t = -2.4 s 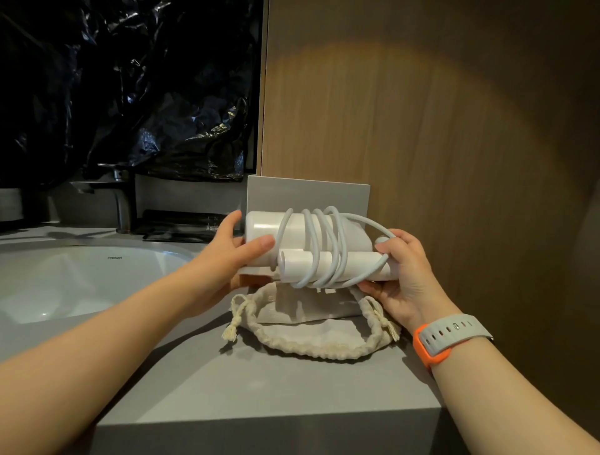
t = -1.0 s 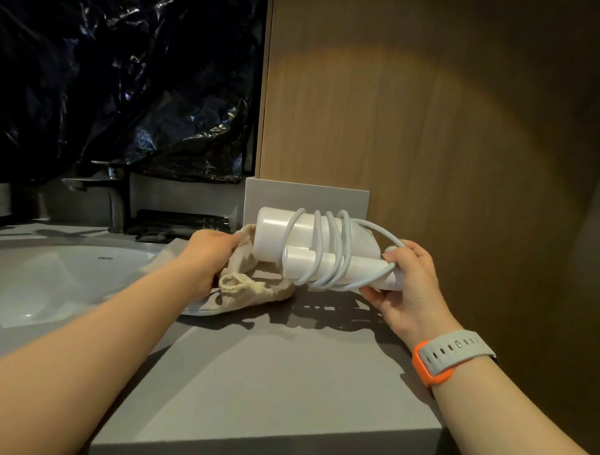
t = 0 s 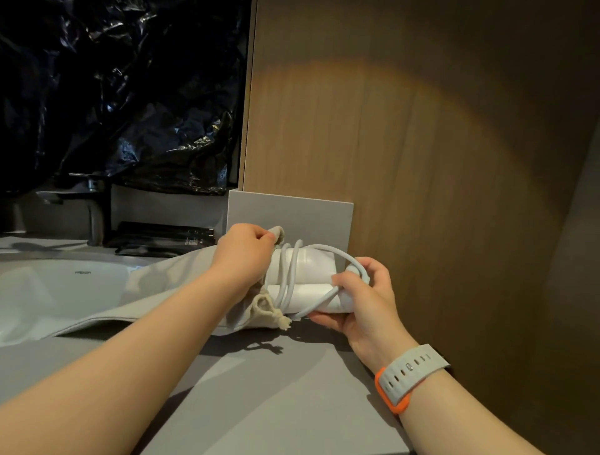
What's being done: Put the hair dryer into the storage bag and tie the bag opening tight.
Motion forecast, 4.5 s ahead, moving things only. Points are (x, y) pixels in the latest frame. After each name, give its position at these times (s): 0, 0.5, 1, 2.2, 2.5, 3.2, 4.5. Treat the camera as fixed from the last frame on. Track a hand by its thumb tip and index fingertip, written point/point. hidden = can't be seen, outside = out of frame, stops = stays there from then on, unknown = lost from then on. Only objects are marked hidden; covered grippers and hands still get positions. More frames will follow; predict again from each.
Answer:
white hair dryer with wrapped cord: (305, 279) (299, 285) (316, 294) (284, 334) (277, 342) (290, 335) (285, 317)
beige drawstring storage bag: (178, 281) (183, 287) (202, 291) (220, 275) (249, 277) (283, 288) (281, 277)
left hand: (268, 230)/(275, 252) (281, 219)/(293, 226) (309, 249)/(322, 252) (275, 325)/(260, 326) (286, 383)/(266, 323) (274, 353)/(269, 318) (234, 321)/(246, 287)
right hand: (325, 278)/(341, 254) (310, 282)/(324, 255) (318, 268)/(327, 262) (323, 294)/(317, 298) (339, 293)/(334, 303) (285, 343)/(315, 295) (341, 318)/(338, 308)

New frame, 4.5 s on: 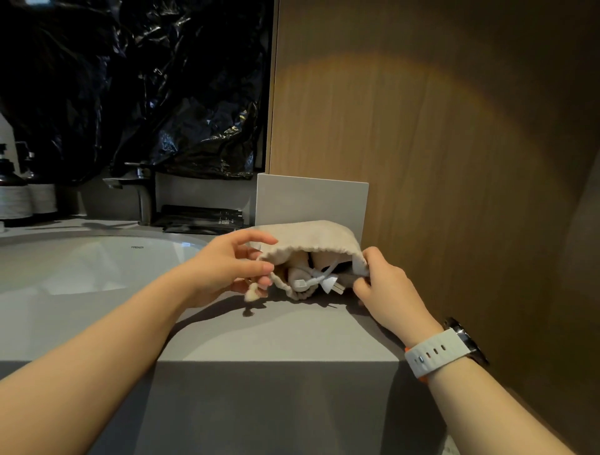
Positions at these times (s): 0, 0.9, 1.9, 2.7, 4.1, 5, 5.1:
white hair dryer with wrapped cord: (311, 272) (293, 207) (303, 171) hidden hidden hidden hidden
beige drawstring storage bag: (307, 240) (296, 222) (298, 205) (306, 195) (295, 243) (290, 266) (290, 265)
left hand: (272, 273)/(280, 248) (274, 194)/(270, 176) (274, 218)/(277, 165) (282, 196)/(276, 151) (282, 274)/(253, 256) (194, 290)/(192, 289) (184, 285)/(184, 280)
right hand: (356, 274)/(354, 266) (328, 178)/(323, 171) (330, 191)/(348, 152) (359, 172)/(354, 165) (323, 257)/(335, 266) (377, 315)/(371, 304) (378, 311)/(374, 301)

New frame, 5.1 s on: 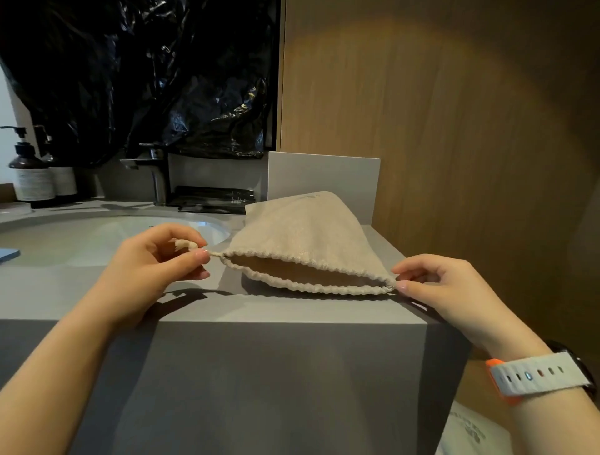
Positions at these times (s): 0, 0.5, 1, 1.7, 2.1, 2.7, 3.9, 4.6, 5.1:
left hand: (206, 255)/(207, 249) (169, 245)/(162, 247) (206, 254)/(208, 246) (211, 271)/(212, 281) (206, 279)/(201, 260) (236, 253)/(219, 271) (265, 280)/(252, 263) (241, 279)/(236, 284) (227, 271)/(221, 280)
right hand: (391, 279)/(387, 269) (403, 270)/(402, 267) (380, 273)/(374, 272) (390, 275)/(387, 280) (379, 276)/(376, 266) (359, 281)/(363, 282) (348, 270)/(346, 245) (356, 288)/(355, 278) (365, 275)/(368, 275)

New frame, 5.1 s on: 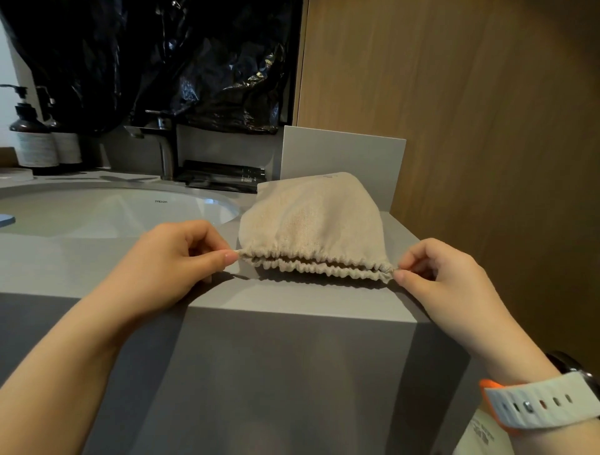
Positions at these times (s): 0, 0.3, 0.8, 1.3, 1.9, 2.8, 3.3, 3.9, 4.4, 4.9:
beige drawstring storage bag: (314, 222) (314, 217) (316, 221) (318, 219) (319, 210) (317, 214) (321, 203) (322, 211) (325, 213) (329, 214)
left hand: (236, 253)/(228, 262) (222, 238)/(214, 250) (271, 247)/(262, 253) (266, 254)/(263, 265) (239, 227)/(242, 236) (286, 251)/(278, 262) (269, 225)/(270, 240) (287, 236)/(284, 253) (307, 248)/(300, 263) (324, 251)/(305, 271)
right hand: (390, 266)/(395, 267) (408, 257)/(416, 258) (368, 271)/(367, 273) (376, 265)/(373, 275) (398, 254)/(395, 254) (358, 263)/(355, 268) (387, 237)/(385, 247) (378, 243)/(378, 248) (374, 246)/(370, 264) (380, 232)/(383, 245)

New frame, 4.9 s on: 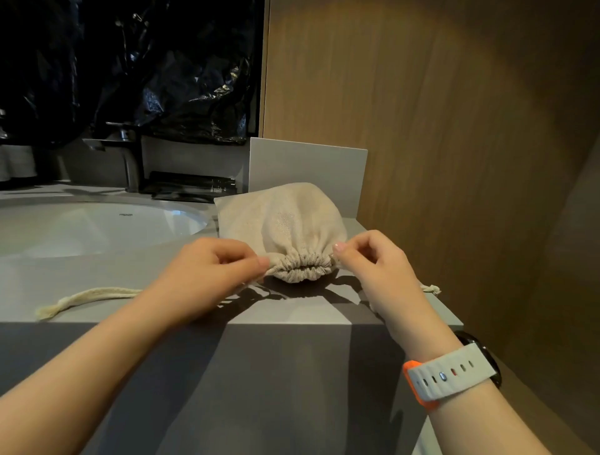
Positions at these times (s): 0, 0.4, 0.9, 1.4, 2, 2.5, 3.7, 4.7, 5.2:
beige drawstring storage bag: (286, 225) (289, 227) (284, 232) (286, 233) (312, 256) (508, 362) (551, 454) (516, 442) (512, 423)
left hand: (281, 261)/(264, 281) (269, 178)/(252, 172) (271, 188)/(275, 199) (285, 218)/(265, 199) (289, 212)/(293, 216) (440, 245)/(469, 256) (508, 400)/(521, 417) (463, 445)/(460, 423) (453, 424)/(451, 403)
right hand: (336, 240)/(340, 252) (313, 184)/(325, 183) (298, 197)/(313, 192) (299, 189)/(303, 207) (324, 230)/(336, 222) (495, 303)/(488, 272) outside/(555, 449) outside/(526, 439) outside/(520, 429)

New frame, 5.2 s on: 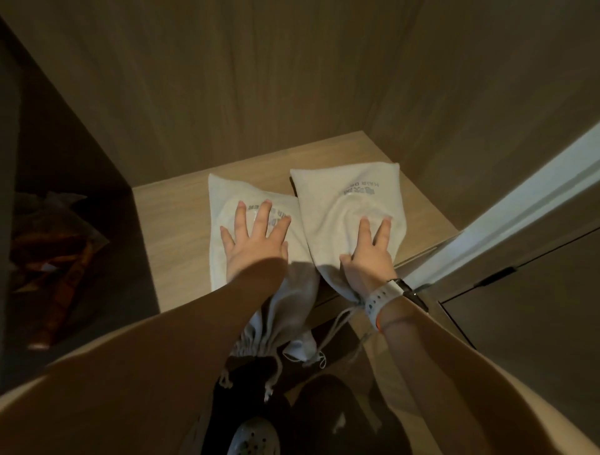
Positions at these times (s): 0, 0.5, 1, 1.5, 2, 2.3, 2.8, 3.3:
beige drawstring storage bag: (349, 218) (356, 176) (351, 159) (357, 156) (360, 155) (369, 156) stops
beige drawstring storage bag: (262, 258) (270, 217) (270, 214) (270, 214) (270, 213) (271, 212) (297, 200) (318, 175)
left hand: (284, 236)/(286, 210) (282, 197)/(282, 176) (281, 193)/(281, 172) (288, 193)/(284, 173) (290, 191)/(284, 174) (252, 186)/(229, 171) (277, 194)/(260, 184) (307, 179)/(287, 162)
right hand: (349, 254)/(366, 215) (360, 207)/(375, 173) (364, 184)/(372, 153) (342, 196)/(342, 171) (335, 194)/(348, 177) (300, 205)/(312, 206) (325, 217)/(334, 201) (335, 194)/(350, 176)

